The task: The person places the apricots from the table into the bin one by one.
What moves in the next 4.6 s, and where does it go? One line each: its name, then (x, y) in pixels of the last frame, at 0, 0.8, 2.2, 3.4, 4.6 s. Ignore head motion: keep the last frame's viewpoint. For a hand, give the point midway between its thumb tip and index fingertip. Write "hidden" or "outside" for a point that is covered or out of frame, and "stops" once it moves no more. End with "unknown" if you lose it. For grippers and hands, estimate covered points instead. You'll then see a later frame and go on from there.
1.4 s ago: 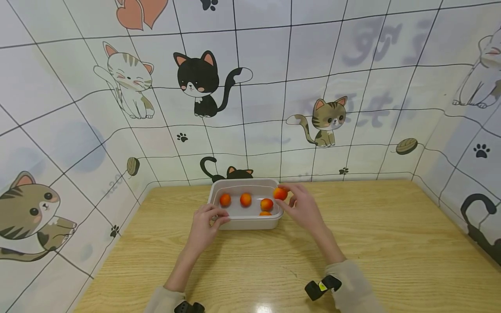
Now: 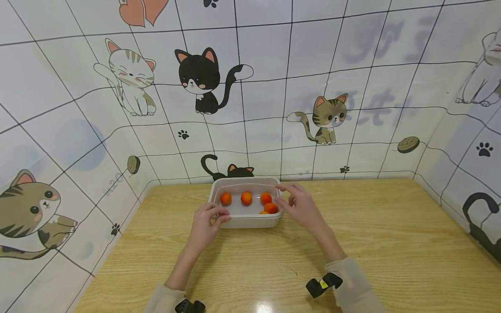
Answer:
orange-red apricot: (306, 200) (306, 200) (306, 200) (299, 191) (269, 195)
right hand: (279, 194) (296, 188) (307, 200) (299, 192) (269, 197)

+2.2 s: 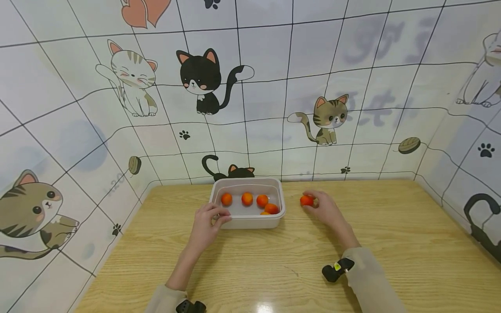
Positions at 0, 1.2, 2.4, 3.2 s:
orange-red apricot: (307, 200) (299, 190) (270, 195) (255, 204)
right hand: (307, 200) (300, 191) (270, 197) (266, 197)

